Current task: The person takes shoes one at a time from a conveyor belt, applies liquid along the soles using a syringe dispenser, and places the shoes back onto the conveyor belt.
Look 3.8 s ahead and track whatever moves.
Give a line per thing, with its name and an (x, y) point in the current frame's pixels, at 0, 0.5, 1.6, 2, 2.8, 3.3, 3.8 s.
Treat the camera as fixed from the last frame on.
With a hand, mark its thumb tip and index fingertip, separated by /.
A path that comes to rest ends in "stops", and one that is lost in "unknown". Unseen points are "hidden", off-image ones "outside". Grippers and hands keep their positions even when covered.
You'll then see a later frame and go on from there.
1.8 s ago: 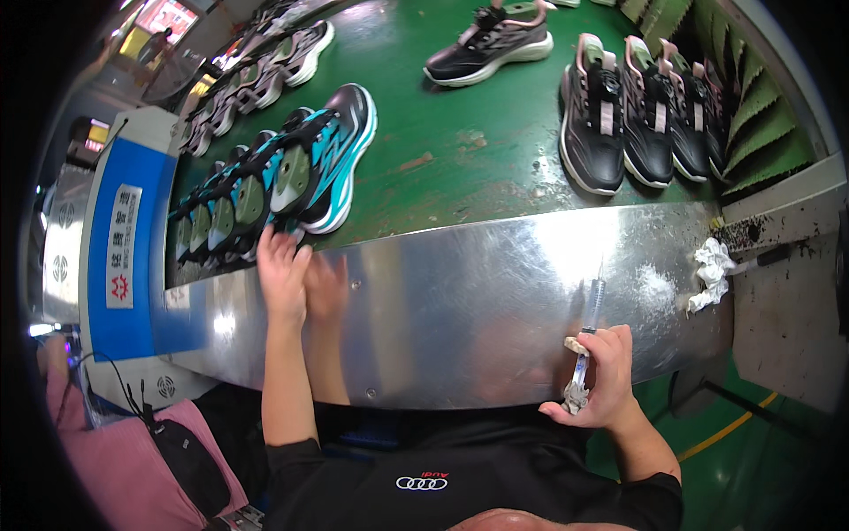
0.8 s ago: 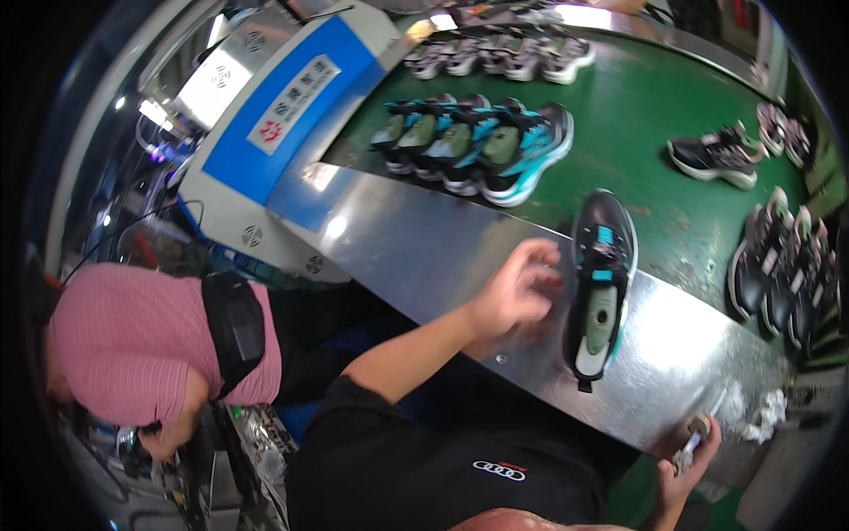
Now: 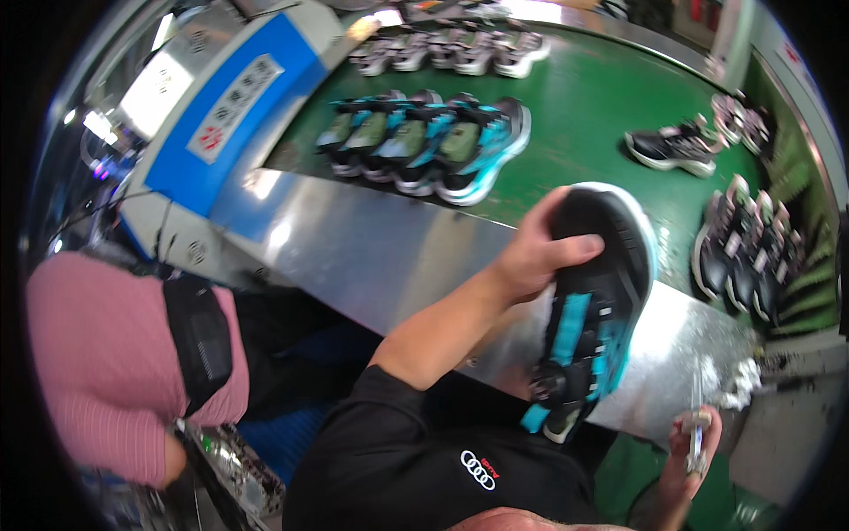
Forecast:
clear syringe dispenser: (696, 418) (684, 375) (666, 376) (654, 377) (623, 435) (620, 446) (613, 431)
black and turquoise sneaker: (594, 305) (565, 338) (561, 326) (554, 316) (535, 311) (511, 312) (478, 324)
left hand: (601, 245)/(604, 201) (547, 319)/(565, 246) (540, 301)/(559, 233) (531, 258)/(561, 216) (508, 207)/(543, 209) (499, 197)/(526, 201) (442, 229)/(462, 236)
right hand: (688, 439)/(706, 403) (771, 467)/(712, 364) (754, 477)/(690, 366) (723, 472)/(669, 376) (676, 519)/(629, 434) (661, 524)/(626, 444) (638, 512)/(615, 430)

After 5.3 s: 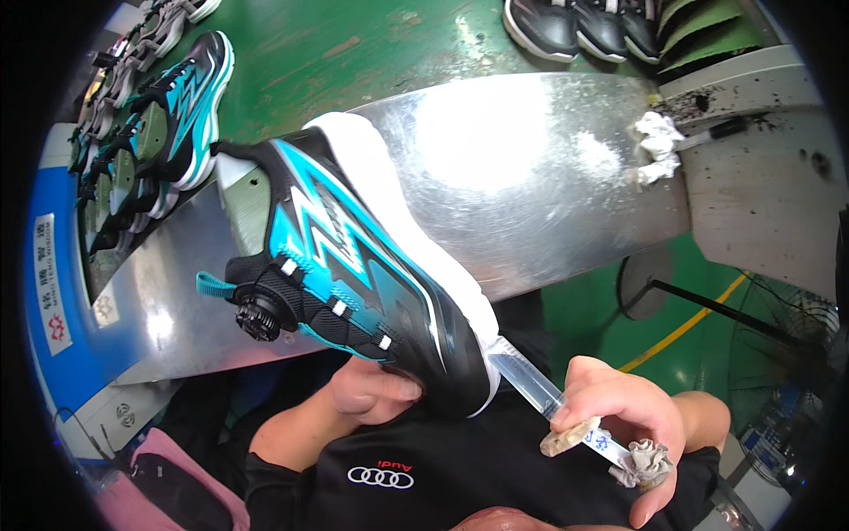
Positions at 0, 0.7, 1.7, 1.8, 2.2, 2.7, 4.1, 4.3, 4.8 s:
clear syringe dispenser: (564, 413) (620, 400) (569, 378) (567, 376) (624, 269) (576, 206) (581, 199) (598, 207) (631, 234)
black and turquoise sneaker: (356, 265) (444, 245) (418, 199) (413, 197) (411, 224) (446, 43) outside stops
black and turquoise sneaker: (186, 113) (186, 113) (186, 113) (186, 113) (186, 113) (186, 113) (263, 150) (306, 164) (346, 152)
left hand: (405, 394)/(437, 347) (499, 299)/(514, 271) (503, 267)/(545, 232) (502, 264)/(543, 230) (467, 335)/(491, 280) (415, 107)/(410, 86) (291, 248)/(223, 181) (313, 270)/(259, 188) (292, 57)/(285, 69)
right hand: (619, 523)/(553, 418) (604, 530)/(618, 429) (523, 448)/(543, 402) (522, 447)/(543, 399) (560, 359)/(615, 293) (534, 263)/(576, 194) (543, 268)/(579, 189) (574, 281)/(597, 194) (631, 302)/(632, 208)

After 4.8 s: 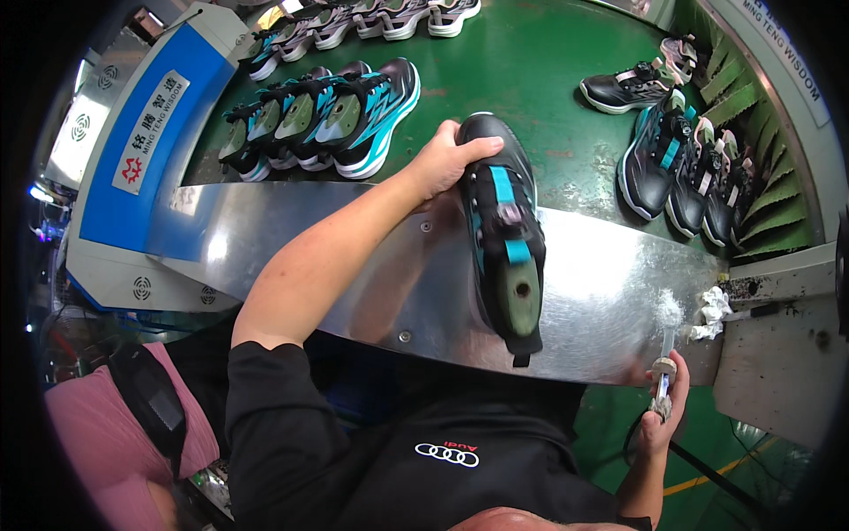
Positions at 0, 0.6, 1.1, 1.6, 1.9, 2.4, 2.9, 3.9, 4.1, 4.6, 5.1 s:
clear syringe dispenser: (665, 369) (653, 339) (613, 318) (619, 327) (617, 328) (607, 331) (594, 366) (583, 408) (582, 402) (562, 379) (551, 384)
black and turquoise sneaker: (501, 232) (479, 262) (466, 283) (463, 272) (460, 256) (492, 218) (509, 236) (494, 273) (488, 281) (418, 297) (433, 316)
left hand: (498, 142)/(475, 139) (468, 271)/(478, 186) (476, 312)/(483, 210) (472, 304)/(479, 203) (460, 284)/(469, 193) (439, 229)/(467, 166) (404, 190)/(457, 171) (399, 159)/(432, 161) (394, 166)/(424, 170) (310, 250)/(332, 244) (341, 384)/(363, 346)
right hand: (649, 414)/(672, 352) (765, 444)/(682, 328) (764, 435)/(634, 310) (760, 451)/(631, 318) (745, 448)/(636, 322) (708, 442)/(628, 326) (672, 463)/(599, 362) (636, 492)/(587, 409) (628, 487)/(586, 402) (586, 471)/(567, 377) (561, 484)/(554, 384)

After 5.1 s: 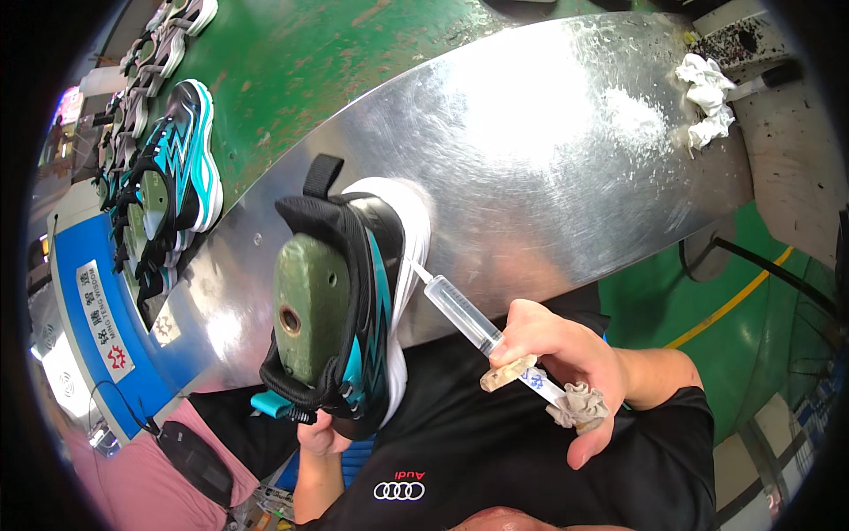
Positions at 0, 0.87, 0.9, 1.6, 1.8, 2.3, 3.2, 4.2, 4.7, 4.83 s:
clear syringe dispenser: (497, 345) (623, 466) (630, 467) (642, 437) (625, 420) (607, 401) (606, 186) (637, 220) (657, 217) (666, 213)
black and turquoise sneaker: (348, 303) (390, 283) (398, 283) (433, 264) (419, 240) (377, 232) outside outside stops
black and turquoise sneaker: (179, 166) (179, 166) (179, 166) (179, 166) (179, 166) (179, 166) (179, 166) (198, 139) (258, 228) (304, 231)
left hand: (322, 415)/(325, 361) (465, 385)/(503, 338) (472, 381)/(511, 335) (533, 308)/(551, 263) (521, 296)/(562, 235) (502, 292)/(573, 239) (385, 31)/(399, 26) (213, 172)/(172, 169) (292, 326)/(208, 277) (325, 344)/(245, 274)
right hand: (565, 473)/(494, 352) outside/(611, 492) outside/(618, 494) outside/(616, 485) (568, 511)/(600, 455) (560, 482)/(587, 444) (563, 269)/(603, 180) (588, 305)/(632, 212) (620, 312)/(652, 202) (639, 305)/(665, 192)

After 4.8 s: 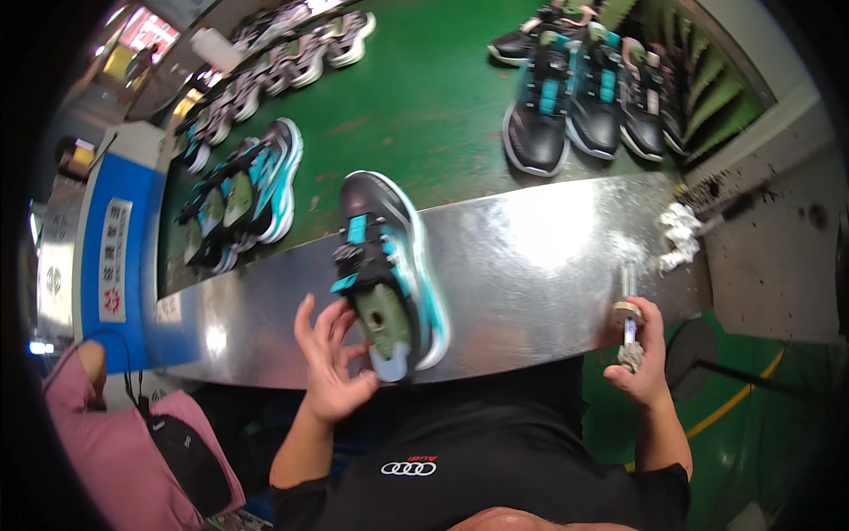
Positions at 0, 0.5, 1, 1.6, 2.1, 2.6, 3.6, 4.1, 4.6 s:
clear syringe dispenser: (629, 313) (620, 329) (558, 315) (438, 333) (466, 335) (496, 327) (529, 394) (531, 382) (502, 371)
black and turquoise sneaker: (389, 276) (417, 270) (350, 315) (320, 337) (325, 324) (354, 298) (379, 296) (373, 320) (348, 344)
left hand: (370, 363)/(324, 290) (385, 186)/(377, 176) (332, 303)/(332, 219) (365, 343)/(336, 250) (340, 324)/(334, 234) (307, 279)/(332, 207) (287, 228)/(327, 206) (287, 238)/(315, 221) (263, 340)/(273, 323)
right hand: (604, 373)/(632, 301) (612, 396)/(627, 302) (737, 418)/(553, 302) (696, 458)/(412, 328) (683, 473)/(448, 334) (648, 437)/(491, 323) (624, 465)/(529, 393) (612, 459)/(533, 383) (552, 459)/(502, 372)

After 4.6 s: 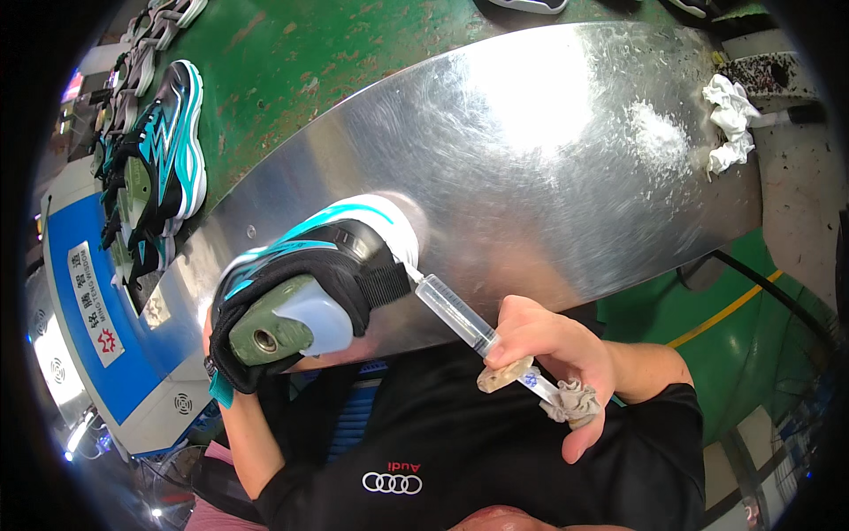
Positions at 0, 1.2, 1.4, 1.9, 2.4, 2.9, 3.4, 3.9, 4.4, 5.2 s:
clear syringe dispenser: (494, 345) (515, 469) (564, 496) (638, 491) (610, 469) (594, 429) (625, 262) (597, 234) (582, 290) (574, 219)
black and turquoise sneaker: (312, 292) (338, 309) (349, 309) (396, 310) (376, 303) (309, 297) (288, 348) outside outside outside
black and turquoise sneaker: (162, 153) (162, 153) (162, 153) (162, 153) (162, 153) (162, 153) (162, 153) (162, 153) (162, 153) (229, 205)
left hand: (218, 328)/(225, 302) (386, 425)/(412, 351) (424, 417)/(454, 361) (505, 352)/(540, 308) (517, 333)/(558, 282) (479, 328)/(562, 270) (337, 448)/(361, 372) (359, 9)/(374, 9) (234, 189)/(238, 163) (293, 301)/(213, 266)
right hand: (568, 466)/(492, 355) outside/(500, 479) outside/(543, 520) outside/(616, 530) outside/(575, 504) (537, 485)/(554, 464) (561, 333)/(619, 251) (544, 307)/(592, 229) (536, 321)/(574, 234) (518, 315)/(562, 211)

